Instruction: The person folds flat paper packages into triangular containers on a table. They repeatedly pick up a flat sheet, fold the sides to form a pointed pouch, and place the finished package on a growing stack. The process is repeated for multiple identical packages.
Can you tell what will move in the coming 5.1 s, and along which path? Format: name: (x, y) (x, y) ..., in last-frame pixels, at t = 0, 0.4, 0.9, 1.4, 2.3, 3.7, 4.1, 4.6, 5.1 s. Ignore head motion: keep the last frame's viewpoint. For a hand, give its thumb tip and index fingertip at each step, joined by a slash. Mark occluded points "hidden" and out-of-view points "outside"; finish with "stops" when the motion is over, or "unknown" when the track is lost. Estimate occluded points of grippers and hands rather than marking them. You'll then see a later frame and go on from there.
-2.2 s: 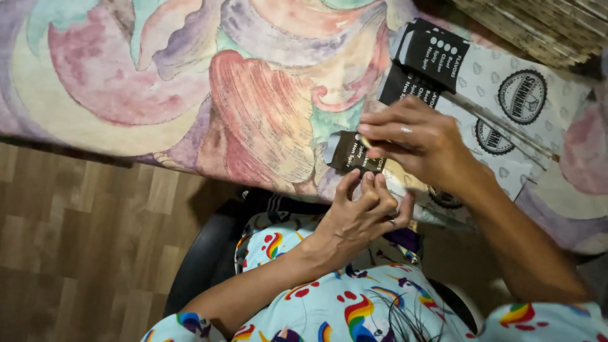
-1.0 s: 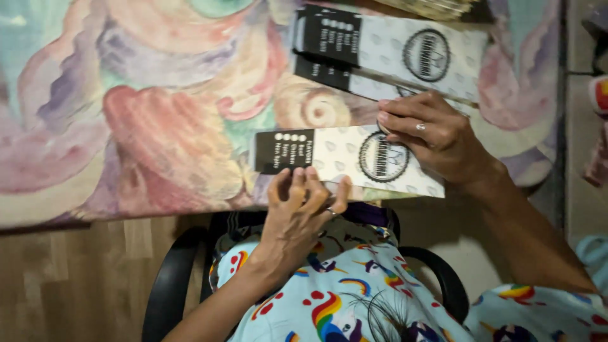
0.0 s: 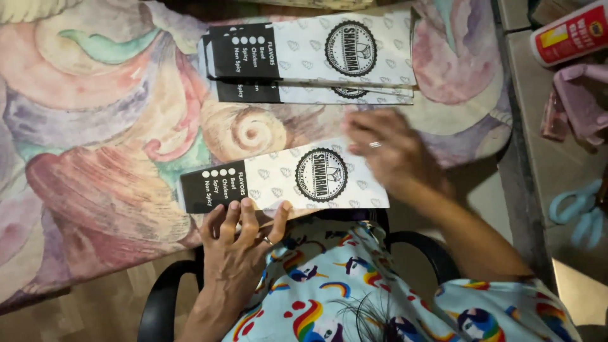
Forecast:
small cream tape roll: (400, 120) (443, 111) (462, 109) stops
black and white shawarma paper package: (287, 181) (288, 177) (286, 179) (303, 186) outside (296, 147) (293, 156) (290, 163) (287, 170)
small stack of shawarma paper packages: (312, 57) (312, 57) (312, 57) (312, 57) (298, 70) (236, 134) stops
left hand: (254, 226)/(286, 205) (260, 220)/(288, 205) (259, 221)/(286, 203) (281, 221)/(282, 167) (97, 242)/(12, 157) (257, 199)/(238, 132) (264, 217)/(242, 138) (251, 223)/(233, 148) (244, 226)/(226, 154)
right hand: (354, 145)/(344, 138) (439, 121)/(442, 103) (361, 213)/(361, 203) (385, 205)/(377, 209) (307, 114)/(288, 37) (376, 113)/(371, 94) (371, 126)/(366, 115) (367, 129)/(368, 119) (367, 133)/(366, 123)

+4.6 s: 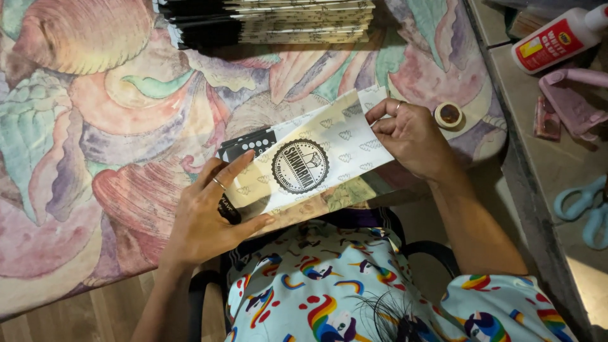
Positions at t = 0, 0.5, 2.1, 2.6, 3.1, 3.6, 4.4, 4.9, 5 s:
black and white shawarma paper package: (298, 167) (296, 173) (482, 89) (403, 129) (343, 134) (323, 153) (366, 103) (333, 116) (331, 118)
black and white shawarma paper package: hidden hidden (326, 135) (310, 152) (264, 170) (124, 164) (302, 167) (305, 177) (300, 179)
left hand: (266, 220)/(250, 155) (260, 222)/(245, 159) (316, 173)/(289, 98) (299, 201)/(278, 118) (249, 210)/(235, 147) (142, 253)/(73, 176) (266, 212)/(255, 151) (279, 227)/(264, 153) (275, 226)/(261, 156)
right hand: (363, 136)/(364, 127) (364, 139)/(362, 130) (575, 88)/(595, 49) (395, 116)/(403, 109) (409, 122)/(411, 107) (405, 122)/(405, 116) (384, 144)/(377, 131) (375, 147)/(375, 135) (384, 145)/(382, 129)

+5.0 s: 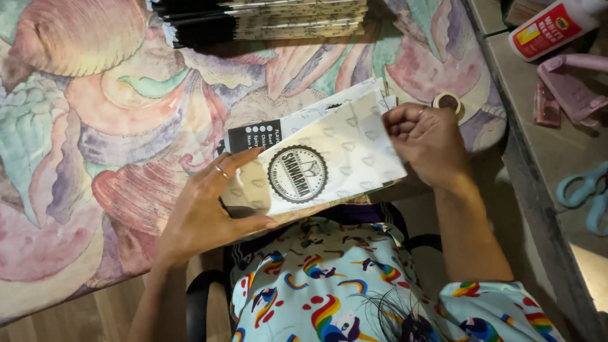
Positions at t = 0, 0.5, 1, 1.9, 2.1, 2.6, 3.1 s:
black and white shawarma paper package: (328, 112) (334, 140) (371, 128) hidden hidden hidden hidden
black and white shawarma paper package: (299, 174) (81, 175) (282, 171) (319, 139) (318, 138) (319, 135) (313, 133)
small stack of shawarma paper packages: (261, 134) (261, 134) (261, 134) (261, 134) (301, 194) (305, 168) (301, 164)
left hand: (275, 222)/(258, 151) (92, 236)/(23, 161) (258, 199)/(261, 143) (326, 186)/(312, 113) (314, 206)/(307, 101) (300, 177)/(299, 96) (306, 173)/(305, 155)
right hand: (382, 137)/(379, 121) (416, 126)/(418, 109) (399, 137)/(405, 117) (373, 140)/(374, 108) (362, 183)/(320, 93) (361, 171)/(327, 98) (330, 165)/(317, 146)

